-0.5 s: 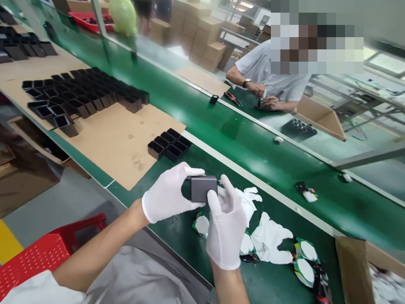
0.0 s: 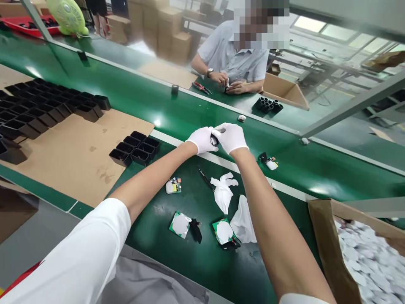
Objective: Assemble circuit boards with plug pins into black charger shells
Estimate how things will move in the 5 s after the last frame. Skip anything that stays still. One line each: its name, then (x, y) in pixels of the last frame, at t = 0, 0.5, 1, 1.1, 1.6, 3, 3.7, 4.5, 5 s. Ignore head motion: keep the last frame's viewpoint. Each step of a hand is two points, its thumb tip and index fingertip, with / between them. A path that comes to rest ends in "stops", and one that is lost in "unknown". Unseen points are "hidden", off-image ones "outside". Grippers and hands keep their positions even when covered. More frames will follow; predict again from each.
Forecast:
assembled black charger: (215, 139) (202, 129) (189, 129) stops
black charger shell: (120, 157) (120, 157) (118, 151) (148, 164) (168, 198) (195, 219) (193, 217) (132, 206) (78, 210)
circuit board with plug pins: (173, 185) (170, 185) (192, 177) (193, 185) (227, 214) (212, 221) (205, 217) (135, 205) (81, 208)
left hand: (216, 150)/(213, 137) (203, 136)/(196, 126) (146, 164)/(145, 166) (152, 173)/(152, 177) (173, 204)/(178, 187) (188, 224)/(210, 196) (188, 223)/(206, 195) (132, 210)/(128, 190) (75, 222)/(77, 195)
right hand: (216, 120)/(214, 123) (170, 197)/(168, 181) (187, 188)/(188, 183) (189, 196)/(190, 189) (236, 232)/(226, 199) (201, 246)/(218, 209) (196, 237)/(211, 206) (135, 208)/(137, 187) (86, 195)/(75, 185)

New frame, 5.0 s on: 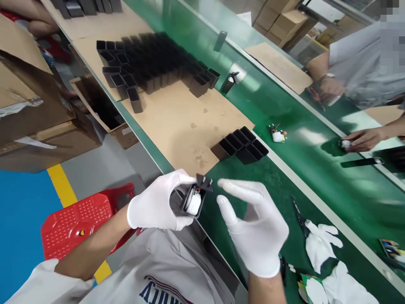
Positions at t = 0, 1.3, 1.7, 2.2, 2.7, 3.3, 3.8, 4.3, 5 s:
black charger shell: (192, 201) (191, 198) (191, 178) (187, 177) (187, 171) (183, 169) (197, 159) (192, 164) (252, 171)
circuit board with plug pins: (196, 201) (194, 198) (199, 174) (193, 170) (193, 161) (186, 165) (206, 152) (196, 158) hidden
left hand: (188, 212)/(199, 189) (186, 217)/(193, 191) (194, 183)/(198, 167) (195, 176)/(192, 168) (191, 172)/(194, 165) (184, 174)/(183, 159) (191, 175)/(175, 146) (188, 172)/(181, 154) (183, 171)/(183, 159)
right hand: (215, 197)/(217, 185) (202, 190)/(203, 182) (200, 184)/(204, 177) (196, 176)/(195, 174) (193, 172)/(193, 165) (188, 174)/(187, 167) (204, 166)/(205, 155) (206, 167)/(206, 162) (223, 179)/(228, 164)

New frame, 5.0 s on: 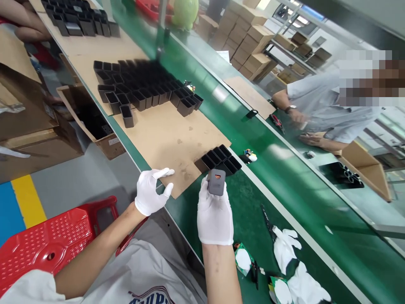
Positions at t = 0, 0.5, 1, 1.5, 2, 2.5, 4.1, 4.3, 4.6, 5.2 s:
black charger shell: (216, 182) (226, 186) (275, 176) (188, 81) stops
circuit board with plug pins: hidden hidden (315, 177) (347, 163) stops
black charger shell: (202, 165) (202, 165) (202, 165) (202, 165) (202, 165) (202, 165) outside outside outside outside
circuit board with plug pins: (249, 155) (249, 155) (249, 155) (245, 139) (267, 129) outside hidden outside outside outside
left hand: (169, 182)/(169, 172) (168, 182)/(168, 174) (205, 178)/(199, 166) (237, 137)/(235, 131) (253, 131)/(250, 125) (259, 190)/(266, 196) outside outside outside outside
right hand: (203, 189)/(207, 176) (228, 192)/(229, 184) (282, 165)/(287, 165) (287, 159)/(290, 158) (289, 167)/(279, 171) (304, 210)/(260, 194) unknown

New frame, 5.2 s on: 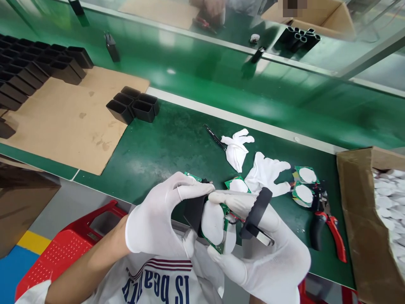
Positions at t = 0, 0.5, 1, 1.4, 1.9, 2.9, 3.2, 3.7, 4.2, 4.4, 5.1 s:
black charger shell: (194, 213) (191, 211) (153, 186) (93, 152) (82, 152) (78, 138) (86, 141) (94, 143) (84, 148) (85, 147) (78, 148)
circuit board with plug pins: (215, 223) (205, 214) (168, 183) (103, 147) (91, 143) (86, 128) (92, 136) (101, 139) (94, 143) (94, 140) (85, 140)
left hand: (188, 223)/(214, 188) (188, 222)/(209, 187) (172, 199)/(158, 166) (107, 162)/(85, 141) (97, 157)/(82, 140) (44, 148)/(47, 133) (98, 143)/(88, 134) (105, 151)/(95, 136) (106, 155)/(96, 142) (106, 150)/(96, 140) (96, 147)/(79, 133)
right hand: (206, 233)/(219, 199) (200, 221)/(204, 199) (172, 202)/(167, 185) (112, 162)/(94, 150) (96, 153)/(84, 144) (93, 141)/(85, 131) (96, 144)/(89, 129) (100, 136)/(69, 110) (85, 140)/(84, 125) (87, 143)/(83, 130) (89, 146)/(71, 143)

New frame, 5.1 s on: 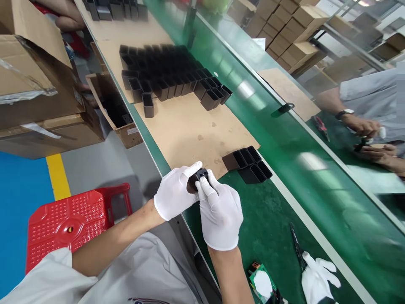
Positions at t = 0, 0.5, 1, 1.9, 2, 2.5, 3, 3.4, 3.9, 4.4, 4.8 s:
black charger shell: (196, 181) (196, 183) (194, 183) (197, 181) (197, 181) (194, 183) (195, 181) (191, 182) (187, 184) (209, 204) (219, 209)
left hand: (197, 180)/(199, 164) (195, 178)/(199, 170) (193, 182)/(199, 171) (195, 182)/(196, 169) (196, 183)/(196, 169) (195, 182)/(197, 169) (194, 181)/(199, 170) (195, 179)/(196, 173) (192, 183)/(193, 173) (217, 213)/(213, 182) (226, 224)/(227, 193)
right hand: (203, 186)/(198, 176) (199, 185)/(194, 172) (196, 187)/(192, 177) (198, 183)/(202, 172) (199, 182)/(202, 171) (198, 179)/(201, 172) (199, 186)/(197, 175) (195, 185)/(190, 176) (193, 186)/(187, 180) (223, 206)/(208, 184) (228, 213)/(205, 190)

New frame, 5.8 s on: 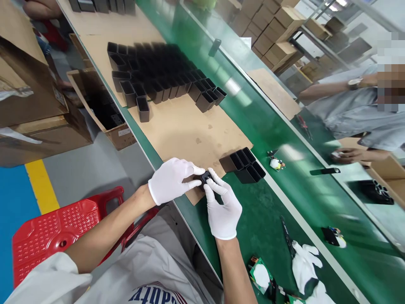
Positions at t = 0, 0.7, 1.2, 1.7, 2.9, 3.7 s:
black charger shell: (202, 180) (203, 181) (204, 183) (230, 173) (230, 179) (263, 206)
left hand: (200, 181)/(203, 173) (200, 179)/(205, 175) (200, 180)/(205, 180) (180, 146)/(187, 143) (186, 151)/(187, 149) (198, 165)/(193, 157)
right hand: (206, 185)/(204, 181) (207, 186)/(205, 181) (204, 188)/(204, 179) (221, 179)/(225, 172) (237, 183)/(223, 168) (261, 215)/(251, 198)

